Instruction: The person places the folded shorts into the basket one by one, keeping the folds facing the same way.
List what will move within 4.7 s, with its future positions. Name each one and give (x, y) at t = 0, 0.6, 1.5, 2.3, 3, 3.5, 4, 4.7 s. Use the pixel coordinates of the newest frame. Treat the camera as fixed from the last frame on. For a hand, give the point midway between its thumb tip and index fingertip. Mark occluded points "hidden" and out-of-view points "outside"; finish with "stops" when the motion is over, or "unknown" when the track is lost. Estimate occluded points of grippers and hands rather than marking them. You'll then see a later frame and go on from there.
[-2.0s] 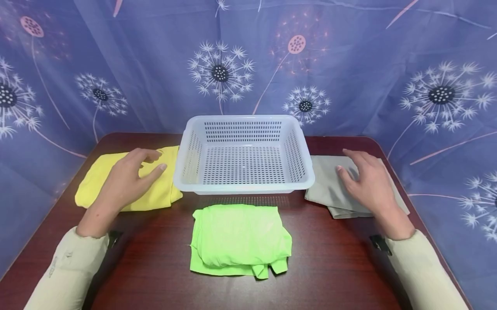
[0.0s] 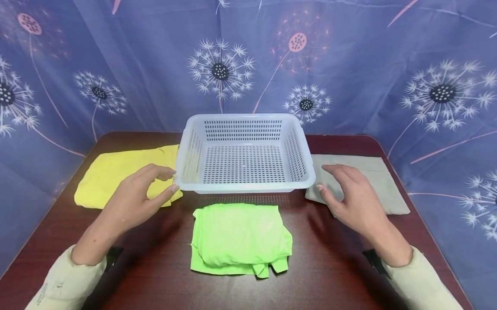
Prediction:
left hand: (178, 182) (181, 185) (189, 197) (198, 204) (206, 209) (211, 214) (213, 216) (214, 221)
right hand: (324, 177) (316, 184) (309, 193) (298, 204) (289, 210) (286, 212) (282, 216) (279, 222)

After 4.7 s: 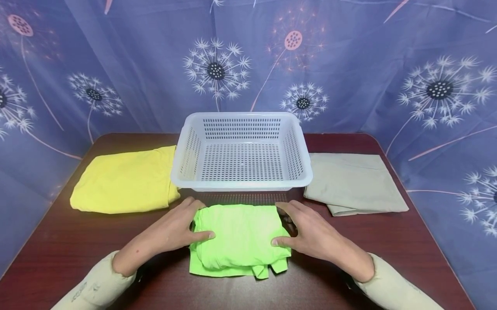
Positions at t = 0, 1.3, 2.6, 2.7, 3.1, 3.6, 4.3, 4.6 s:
right hand: (277, 222) (270, 221) (272, 231) (273, 231) (273, 230) (275, 228) (279, 227) (280, 224)

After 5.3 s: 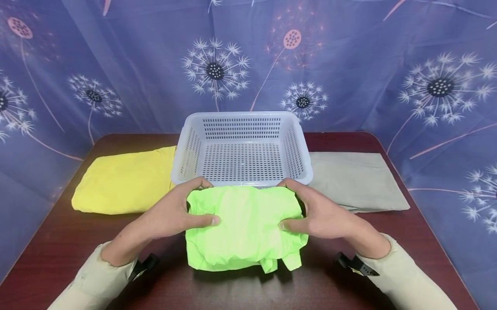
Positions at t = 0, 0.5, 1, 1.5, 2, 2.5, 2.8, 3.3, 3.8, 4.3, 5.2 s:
neon green folded shorts: (245, 227) (248, 214) (250, 199) (251, 187) (250, 177) (250, 167) (249, 161) (248, 153) (247, 149) (248, 143) (246, 140)
left hand: (218, 208) (221, 192) (227, 181) (229, 168) (227, 154) (228, 149) (227, 142) (227, 135) (226, 130) (227, 123) (227, 121)
right hand: (278, 211) (282, 202) (284, 188) (283, 174) (282, 163) (281, 150) (280, 145) (279, 139) (278, 133) (278, 129) (273, 125)

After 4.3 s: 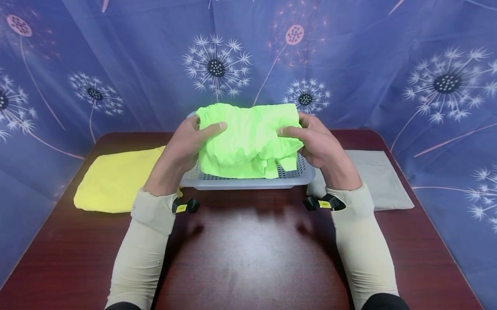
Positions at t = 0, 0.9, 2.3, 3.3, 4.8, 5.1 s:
neon green folded shorts: (249, 141) (247, 138) (247, 144) (247, 148) (248, 157) (248, 157)
left hand: (228, 121) (228, 119) (229, 128) (230, 136) (223, 153) (224, 154)
right hand: (280, 127) (275, 123) (272, 128) (269, 134) (276, 138) (275, 139)

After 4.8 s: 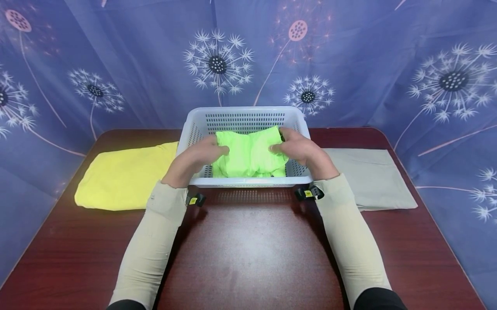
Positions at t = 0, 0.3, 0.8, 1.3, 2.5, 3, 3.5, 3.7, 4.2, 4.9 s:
right hand: (278, 137) (277, 137) (278, 139) (277, 144) (278, 148) (278, 147) (279, 147) (279, 148) (280, 146) (280, 142)

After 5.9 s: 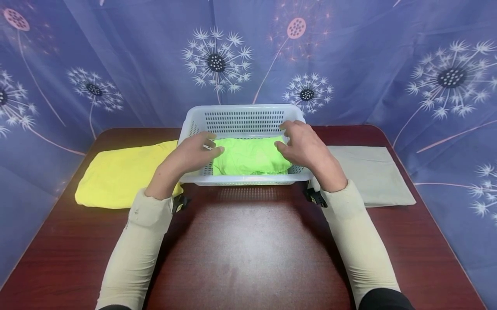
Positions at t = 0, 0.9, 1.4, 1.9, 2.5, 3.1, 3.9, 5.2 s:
left hand: (222, 143) (226, 146) (225, 157) (223, 164) (221, 172) (218, 177) stops
right hand: (282, 135) (288, 134) (296, 135) (305, 134) (316, 137) (322, 142) (332, 145) (331, 155)

